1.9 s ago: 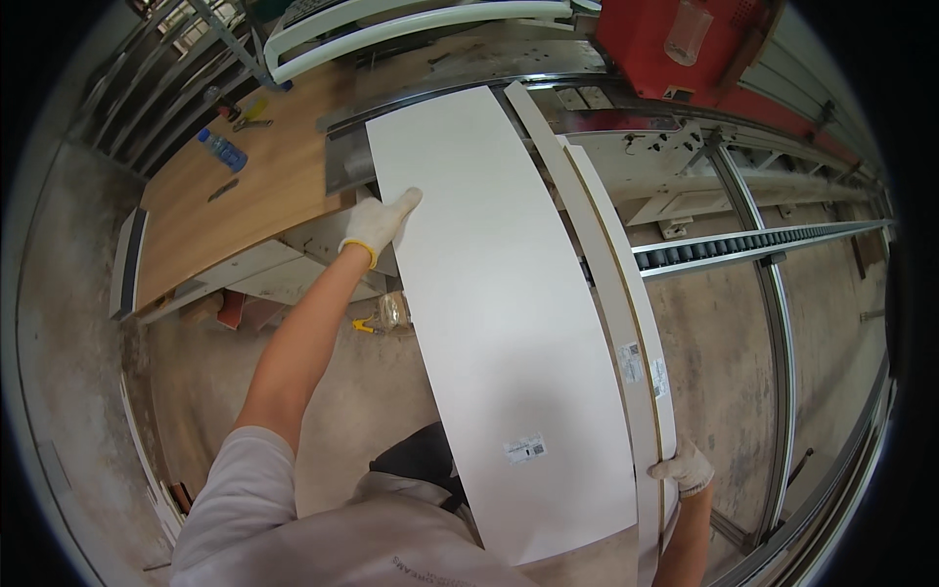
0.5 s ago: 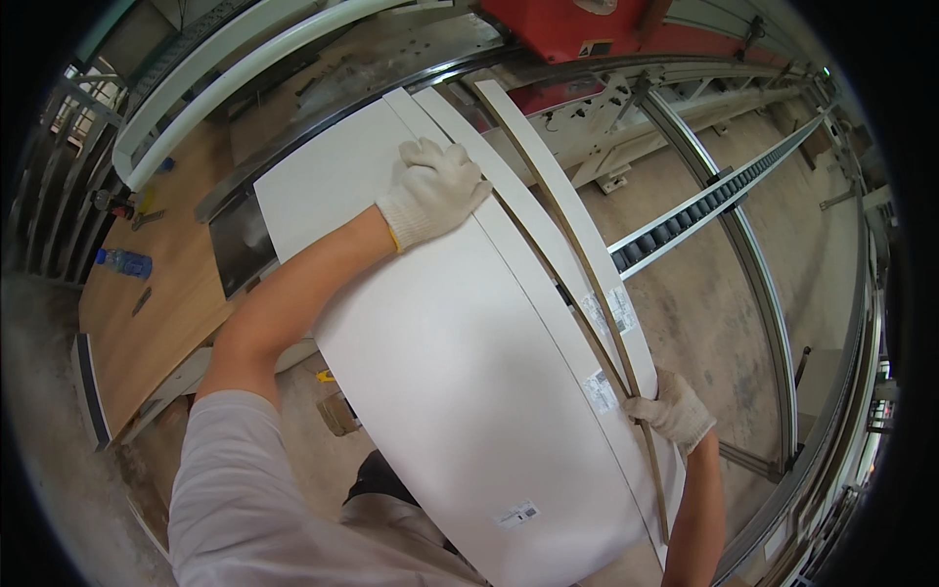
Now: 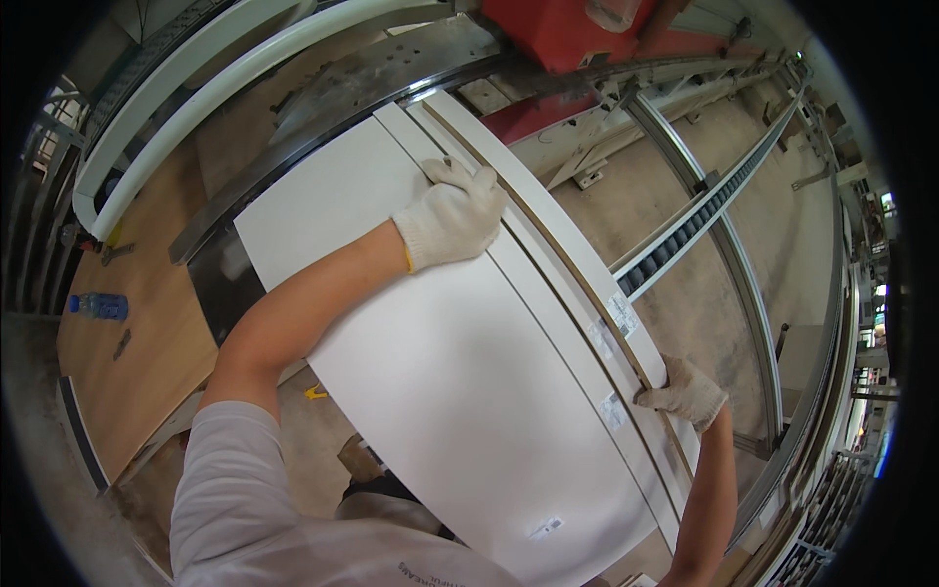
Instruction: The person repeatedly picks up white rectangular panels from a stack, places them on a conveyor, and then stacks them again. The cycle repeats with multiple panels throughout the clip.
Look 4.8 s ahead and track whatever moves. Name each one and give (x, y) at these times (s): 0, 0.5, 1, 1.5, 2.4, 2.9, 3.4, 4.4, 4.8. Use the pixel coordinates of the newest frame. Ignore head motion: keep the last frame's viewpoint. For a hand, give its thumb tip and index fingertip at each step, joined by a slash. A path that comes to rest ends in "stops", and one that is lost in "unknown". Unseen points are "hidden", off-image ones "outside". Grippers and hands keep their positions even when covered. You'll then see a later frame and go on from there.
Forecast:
wide white panel: (433, 360) (418, 320) (407, 299) (391, 306) (402, 279) (372, 276) (377, 269) (385, 262) (433, 230)
long narrow white strip: (575, 352) (552, 332) (546, 302) (541, 293) (535, 272) (518, 265) (527, 269) (531, 261) (564, 240)
long narrow white strip: (605, 345) (587, 343) (578, 307) (573, 294) (565, 271) (555, 266) (563, 267) (561, 253) (590, 236)
shorter narrow white strip: (605, 286) (577, 283) (568, 253) (555, 235) (543, 202) (532, 203) (539, 204) (537, 191) (569, 175)
left hand: (480, 214)/(471, 212) (477, 210)/(476, 201) (475, 188)/(464, 180) (481, 192)/(453, 181) (327, 348)/(320, 349) (310, 318)/(328, 315) (315, 317)/(329, 316) (325, 305)/(339, 306) (377, 267)/(385, 268)
right hand: (636, 402)/(639, 372) (613, 364)/(626, 340) (523, 220)/(532, 222) (501, 224)/(519, 189) (499, 224)/(521, 193) (480, 224)/(483, 198) (482, 214)/(486, 197) (482, 188)/(497, 186) (528, 164)/(537, 168)

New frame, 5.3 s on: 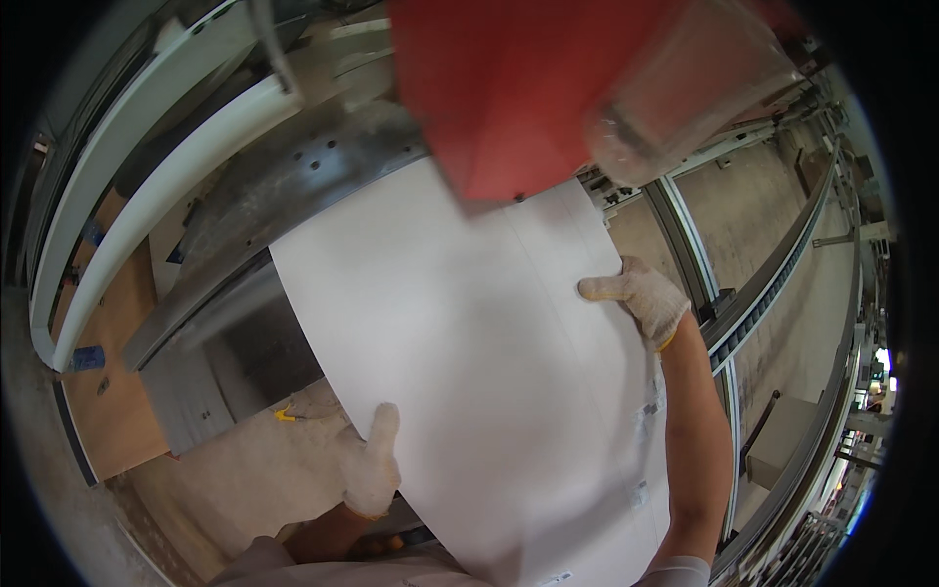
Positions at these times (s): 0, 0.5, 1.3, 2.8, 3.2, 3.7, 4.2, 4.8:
wide white panel: (455, 360) (504, 441) (600, 447) (791, 308) hidden hidden hidden hidden
long narrow white strip: (602, 352) (640, 386) (684, 440) (820, 351) hidden hidden hidden hidden
long narrow white strip: (628, 345) (666, 379) (699, 423) (825, 343) hidden hidden hidden hidden
shorter narrow white strip: (638, 323) (686, 370) (707, 379) (825, 287) hidden hidden hidden hidden
left hand: (385, 409)/(388, 392) (419, 449)/(419, 435) (487, 308)/(458, 311) (758, 277)/(742, 273) outside outside outside outside
right hand: (580, 287)/(579, 273) (648, 295)/(654, 274) (642, 207)/(653, 199) outside outside outside outside outside

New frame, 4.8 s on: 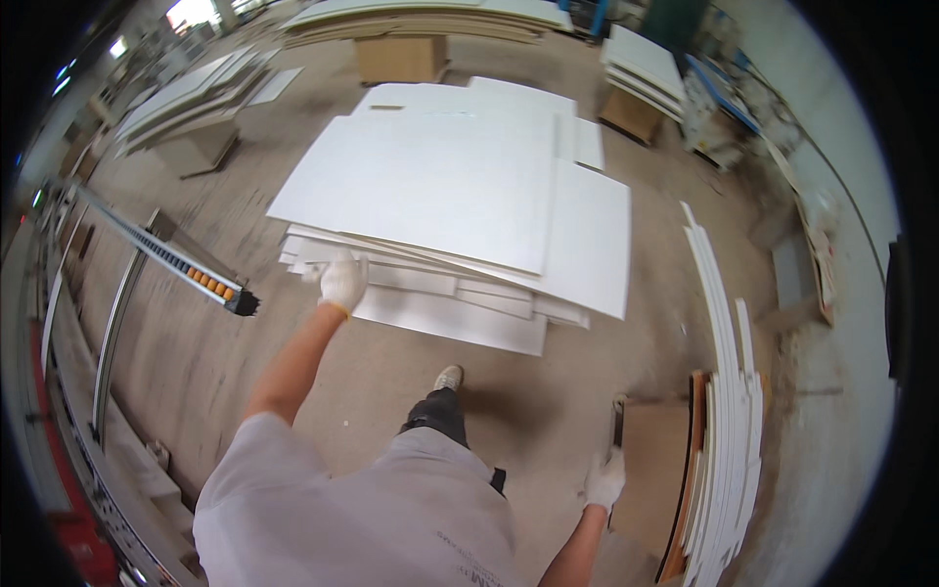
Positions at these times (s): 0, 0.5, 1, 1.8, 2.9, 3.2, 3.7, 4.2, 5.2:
squarish white panel: (462, 183) (460, 192) (515, 287) (379, 363) outside outside outside outside outside
left hand: (370, 263)/(353, 263) (368, 249)/(367, 246) (508, 433)/(498, 446) (247, 515)/(247, 490) outside outside outside outside outside
right hand: (593, 455)/(609, 449) (529, 274)/(562, 260) (532, 417)/(536, 406) (596, 436)/(577, 431) (133, 520)/(141, 505) (131, 554)/(120, 539) outside outside outside

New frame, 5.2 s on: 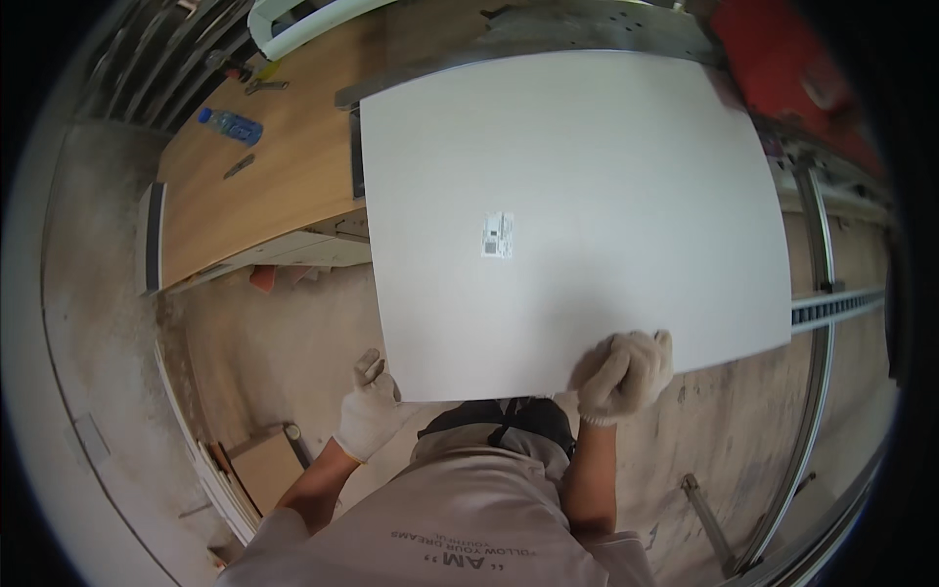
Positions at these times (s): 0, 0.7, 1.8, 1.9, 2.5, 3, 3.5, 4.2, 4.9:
squarish white panel: (572, 220) (591, 214) (813, 272) (822, 273) (853, 254) hidden hidden hidden hidden
left hand: (425, 402)/(392, 390) (453, 397)/(433, 367) (645, 387)/(630, 376) (597, 413)/(578, 405) (521, 486)/(498, 483) (441, 516)/(434, 507) (366, 540)/(366, 541) outside outside
right hand: (632, 349)/(619, 346) (600, 365)/(590, 357) (735, 327)/(726, 339) (756, 322)/(748, 334) (813, 279)/(811, 287) (490, 433)/(501, 419) (367, 429)/(374, 426) (316, 582)/(312, 575) outside

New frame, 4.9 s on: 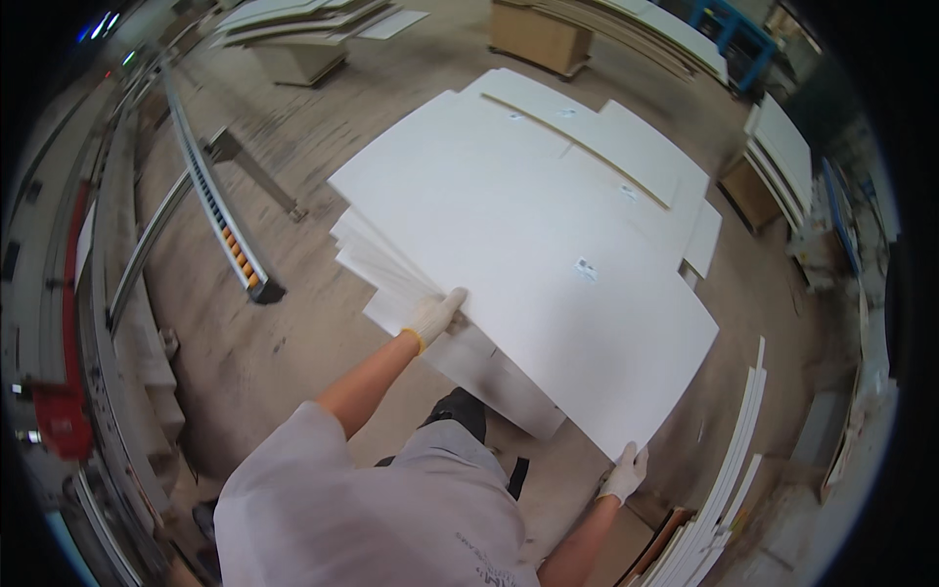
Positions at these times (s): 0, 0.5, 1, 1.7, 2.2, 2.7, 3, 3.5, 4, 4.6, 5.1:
large long white panel: (528, 257) (495, 227) (488, 199) (516, 255) (506, 254) (483, 310) (469, 357) (452, 560) outside (146, 526) (140, 473)
left hand: (463, 288)/(459, 321) (367, 168)/(349, 173) (346, 191)/(353, 189) (367, 233)/(347, 238) (372, 259)/(344, 266) (376, 311)/(361, 297) (398, 291)/(390, 278) (389, 417)/(381, 405) outside/(337, 577) (220, 551)/(240, 548) (180, 508)/(199, 498)
right hand: (634, 446)/(638, 437) (635, 455)/(632, 465) (593, 394)/(586, 400) (501, 354)/(498, 362) (441, 309)/(429, 307) (456, 387)/(463, 382) (473, 466)/(462, 460) outside (191, 585)/(194, 571) (138, 426)/(147, 413) (189, 422)/(197, 412)

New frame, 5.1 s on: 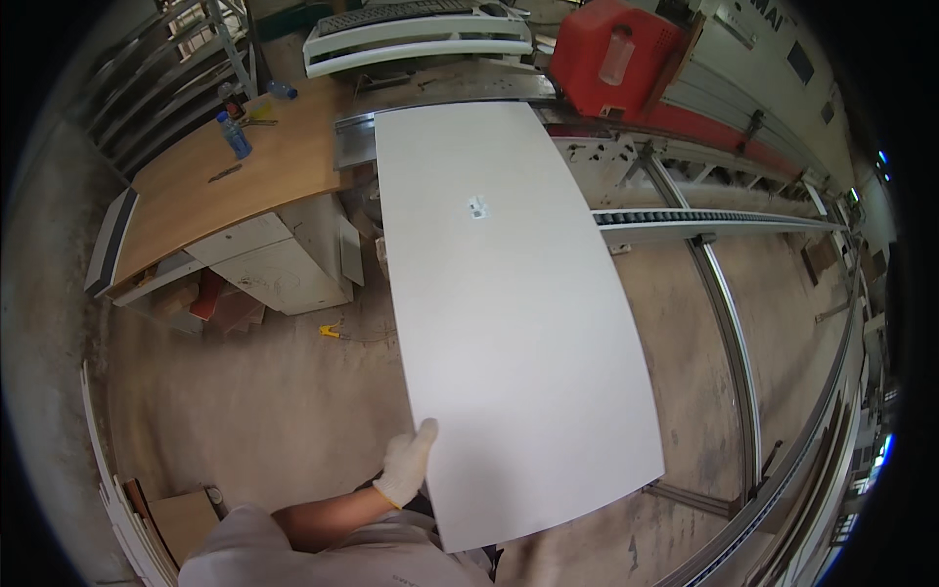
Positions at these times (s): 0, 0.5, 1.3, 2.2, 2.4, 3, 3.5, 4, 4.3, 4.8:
large long white panel: (506, 301) (525, 298) (594, 293) (726, 302) (766, 492) stops
medium-width long white panel: hidden hidden hidden hidden hidden hidden outside outside outside (697, 419)
sliding metal roller support rail: (682, 220) (682, 220) (682, 220) (682, 220) (682, 220) (682, 220) (682, 220) (682, 220) (682, 220) (591, 236)
left hand: (429, 421)/(431, 455) (417, 191)/(391, 208) (520, 167)/(502, 192) (629, 191)/(613, 193) (670, 232)/(662, 226) outside outside outside outside (437, 272)/(418, 264)
right hand: (528, 539)/(531, 532) (521, 523)/(523, 517) (632, 475)/(623, 481) (714, 386)/(707, 400) (690, 401)/(685, 408) outside outside unknown

